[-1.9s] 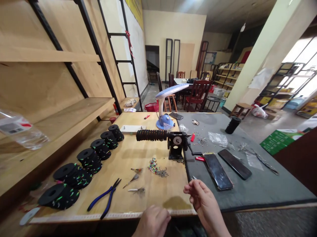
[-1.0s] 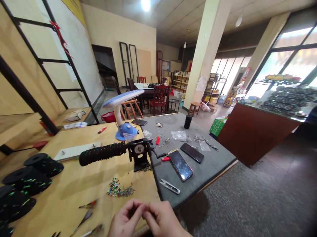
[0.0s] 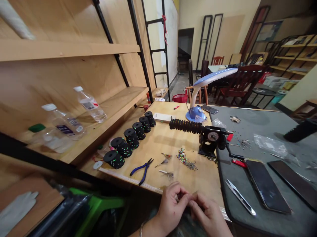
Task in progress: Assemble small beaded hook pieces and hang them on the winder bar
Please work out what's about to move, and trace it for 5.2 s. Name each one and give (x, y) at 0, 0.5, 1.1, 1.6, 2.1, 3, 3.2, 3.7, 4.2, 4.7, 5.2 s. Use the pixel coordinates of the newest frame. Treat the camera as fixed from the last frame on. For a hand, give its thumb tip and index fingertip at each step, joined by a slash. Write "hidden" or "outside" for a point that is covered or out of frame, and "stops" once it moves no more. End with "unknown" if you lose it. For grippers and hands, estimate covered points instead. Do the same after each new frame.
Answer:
orange-banded bundle of wire threaders: (166, 156) (166, 156) (170, 155) (172, 155) (174, 175) (185, 207) (186, 207) (186, 209) (183, 208) (177, 214) (177, 216)
left hand: (189, 194)/(189, 202) (161, 163)/(163, 162) (166, 151)/(169, 154) (169, 155)/(171, 156) (179, 181)/(172, 179) (193, 212)/(184, 212) (193, 213)/(184, 213) (194, 213)/(187, 214) (189, 210)/(185, 215) (185, 217)/(180, 220) (183, 218)/(179, 223)
right hand: (188, 199)/(191, 211) (193, 198)/(192, 209) (196, 199)/(195, 210) (196, 200)/(194, 211) (194, 196)/(192, 202) (193, 202)/(192, 210) (192, 204)/(192, 212) (191, 207)/(191, 217) (189, 211)/(190, 222) (185, 222)/(190, 236) (179, 226)/outside

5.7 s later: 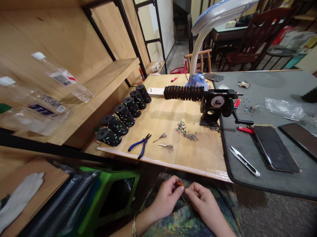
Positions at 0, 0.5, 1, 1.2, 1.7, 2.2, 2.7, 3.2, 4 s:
orange-banded bundle of wire threaders: (179, 184) (182, 187) (178, 189) (176, 188) (174, 186) (164, 176) (171, 186) (175, 185) hidden
left hand: (184, 187)/(182, 189) (185, 190)/(185, 192) (185, 192)/(185, 194) (185, 190)/(185, 193) (183, 185)/(183, 185) (171, 172)/(173, 175) (184, 189)/(186, 185) (185, 184)/(184, 190) (155, 137)/(155, 136)
right hand: (184, 188)/(191, 198) (186, 185)/(189, 191) (189, 183)/(192, 191) (189, 184)/(190, 191) (187, 190)/(188, 197) (190, 192)/(194, 198) (191, 187)/(193, 196) (192, 183)/(188, 172) (196, 176)/(196, 183)

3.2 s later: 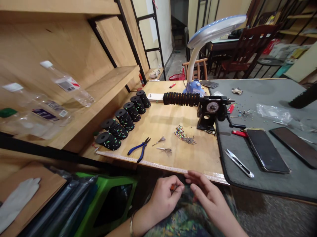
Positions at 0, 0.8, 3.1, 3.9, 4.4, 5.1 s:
orange-banded bundle of wire threaders: (173, 188) hidden (149, 144) stops
white-handled bundle of wire threaders: (165, 150) (165, 150) (172, 164) (179, 198) (181, 197) (178, 194)
left hand: (183, 186)/(183, 192) (155, 141)/(154, 139) (175, 162)/(173, 162) (186, 187)/(181, 190) (187, 188)/(182, 191) (184, 183)/(180, 188)
right hand: (190, 185)/(186, 175) (194, 178)/(194, 185) (199, 180)/(198, 186) (186, 185)/(186, 192) (187, 184)/(188, 192) (186, 189)/(188, 198)

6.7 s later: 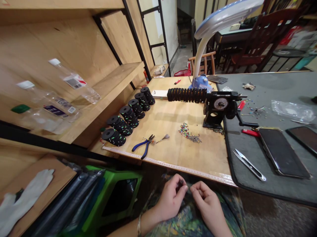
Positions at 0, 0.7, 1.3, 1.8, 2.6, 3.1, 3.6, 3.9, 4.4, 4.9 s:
white-handled bundle of wire threaders: (178, 188) (182, 190) (180, 190) (178, 188) (165, 180) (175, 179) (177, 185) (175, 179) (175, 146) (171, 146)
left hand: (186, 186)/(186, 188) (188, 193)/(189, 195) (190, 194)/(189, 194) (189, 189)/(188, 191) (173, 171)/(174, 174) (187, 179)/(183, 185) (185, 184)/(187, 189) (182, 176)/(183, 181) (174, 148)/(176, 143) (202, 134)/(199, 134)
right hand: (189, 186)/(192, 194) (193, 182)/(195, 189) (195, 184)/(196, 192) (189, 188)/(190, 192) (195, 190)/(198, 199) (193, 191)/(194, 201) (188, 187)/(183, 179) (188, 184)/(191, 192) (215, 181)/(212, 188) (213, 185)/(209, 191)

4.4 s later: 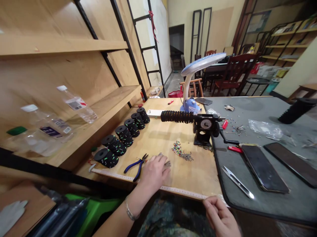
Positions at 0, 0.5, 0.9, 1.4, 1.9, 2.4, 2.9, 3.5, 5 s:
left hand: (167, 167)/(168, 162) (193, 152)/(191, 151) (195, 151)/(197, 153) (184, 206)/(179, 202) (178, 209)/(174, 204) (177, 210)/(175, 203) (175, 210)/(175, 202) (173, 215)/(179, 204) (171, 194)/(166, 202)
right hand: (205, 200)/(204, 209) (204, 205)/(202, 214) (206, 205)/(204, 214) (186, 212)/(187, 225) (177, 217)/(181, 230) (176, 217)/(180, 229) (177, 213)/(180, 226) (179, 210)/(180, 220) (175, 211)/(172, 218)

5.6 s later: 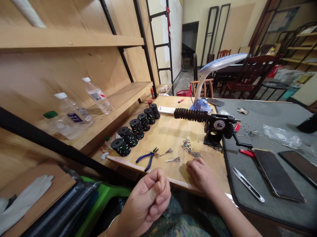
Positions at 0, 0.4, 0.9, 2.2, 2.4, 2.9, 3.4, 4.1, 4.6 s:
white-handled bundle of wire threaders: (173, 160) (173, 160) (173, 160) (176, 171) (178, 199) (179, 212) (175, 200) (176, 203) (182, 208)
left hand: (165, 181)/(160, 188) (176, 186)/(174, 199) (182, 199)/(184, 206) (177, 172)/(178, 174) (184, 190)/(179, 193) (190, 204)/(185, 201) (186, 198)/(185, 205) (186, 202)/(186, 208) (188, 202)/(184, 200)
right hand: (190, 167)/(187, 170) (206, 173)/(199, 169) (185, 208)/(182, 211) (200, 194)/(198, 200) (199, 194)/(197, 200) (195, 198)/(194, 204) (193, 202)/(189, 200) (185, 206)/(189, 216) (195, 198)/(195, 208)

